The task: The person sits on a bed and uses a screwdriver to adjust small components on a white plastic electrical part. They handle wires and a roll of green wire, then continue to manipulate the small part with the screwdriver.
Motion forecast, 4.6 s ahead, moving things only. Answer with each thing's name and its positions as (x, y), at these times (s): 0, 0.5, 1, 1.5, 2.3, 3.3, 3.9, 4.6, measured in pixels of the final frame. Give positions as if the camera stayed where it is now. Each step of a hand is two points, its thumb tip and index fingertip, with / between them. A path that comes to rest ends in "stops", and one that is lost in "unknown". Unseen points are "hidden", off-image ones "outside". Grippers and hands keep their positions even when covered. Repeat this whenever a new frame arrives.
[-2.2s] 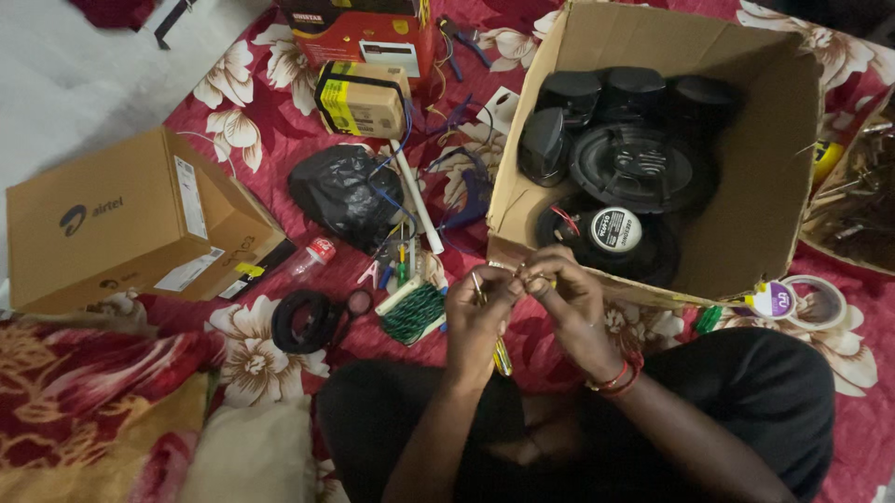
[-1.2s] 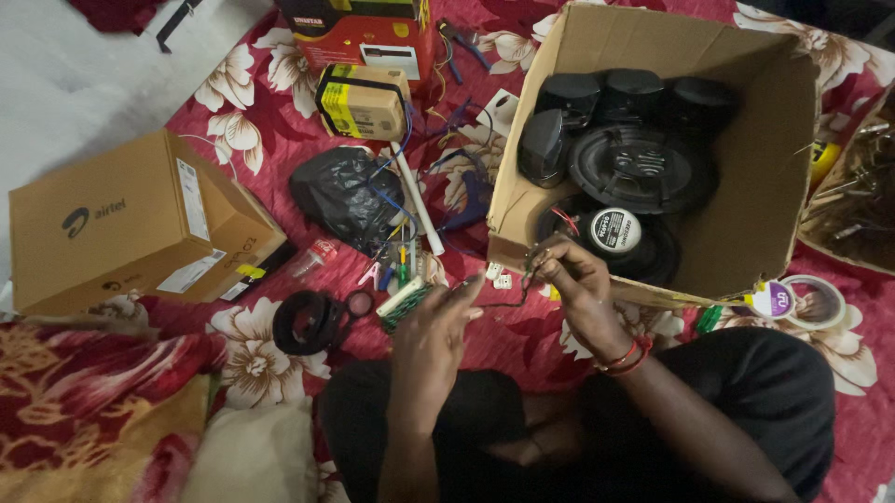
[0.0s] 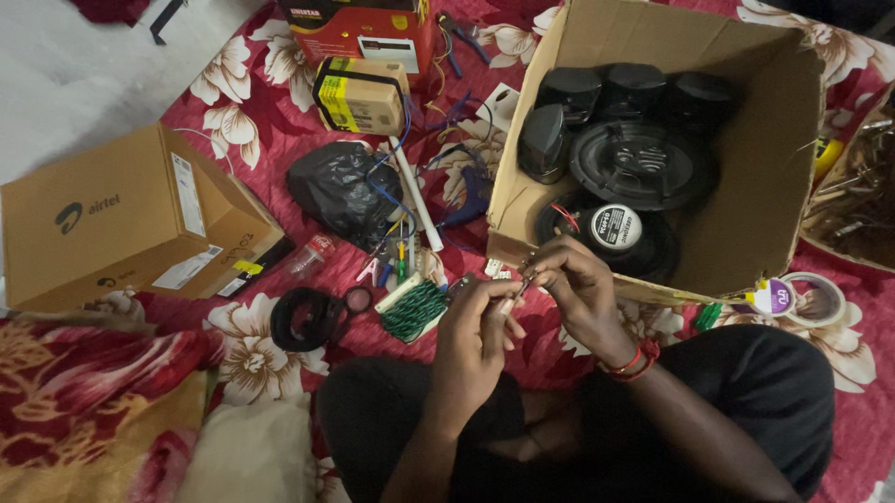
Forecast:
left hand: (503, 303)/(518, 285) (507, 305)/(518, 287) (504, 309)/(516, 288) (500, 306)/(510, 286) (502, 307)/(503, 283) (503, 316)/(509, 302) (509, 315)/(515, 308) (507, 313)/(504, 291)

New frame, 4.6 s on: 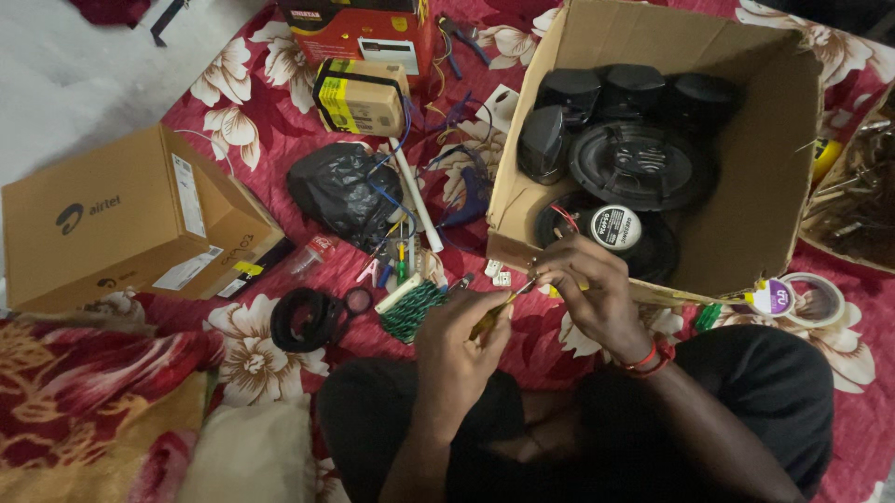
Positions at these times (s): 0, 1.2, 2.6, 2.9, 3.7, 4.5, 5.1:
yellow-handled screwdriver: (491, 316) (499, 320) (493, 310) (497, 304) (499, 296) (503, 290) hidden
left hand: (509, 312)/(506, 291) (511, 313)/(518, 306) (508, 309)/(505, 293) (504, 309)/(503, 296) (501, 299)/(498, 283) (494, 304)/(503, 282) (508, 289)/(508, 267)
right hand: (552, 272)/(539, 268) (559, 271)/(544, 269) (548, 277)/(535, 275) (548, 276)/(534, 273) (534, 276)/(526, 271) (532, 277)/(526, 271) (536, 266)/(529, 258)

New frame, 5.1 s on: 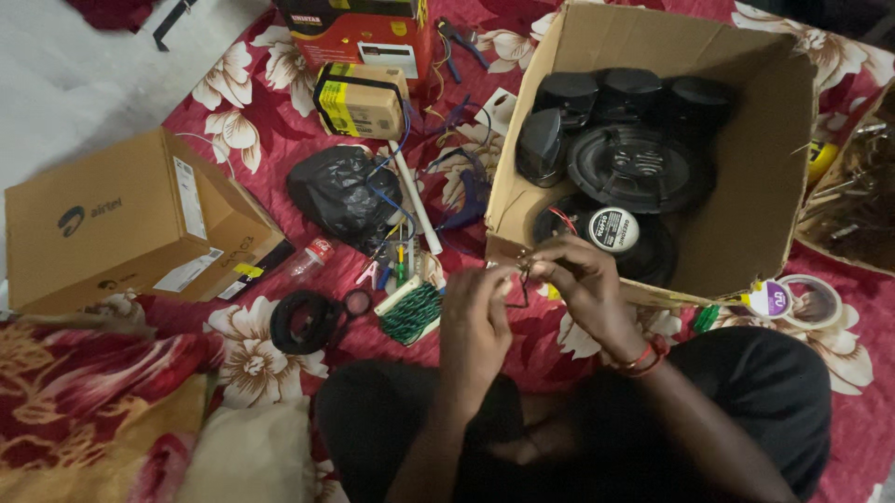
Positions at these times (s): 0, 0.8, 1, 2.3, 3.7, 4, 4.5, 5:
small electrical component with short wires: (524, 275) (526, 272) (529, 272) (495, 272) (429, 259) (446, 257) (458, 253) (468, 257)
small white plastic electrical part: (498, 279) (498, 279) (498, 279) (498, 279) (498, 279) (495, 283) (490, 289) (486, 295)
left hand: (507, 289)/(506, 267) (525, 286)/(523, 283) (526, 286)/(522, 277) (497, 270)/(495, 258) (437, 257)/(442, 250) (449, 258)/(456, 255) (454, 261)/(460, 258) (462, 266)/(466, 254)
right hand: (535, 266)/(528, 258) (553, 260)/(534, 249) (546, 264)/(534, 245) (505, 283)/(497, 273) (508, 293)/(504, 266) (505, 297)/(487, 273) (496, 300)/(487, 283) (483, 316)/(483, 276)

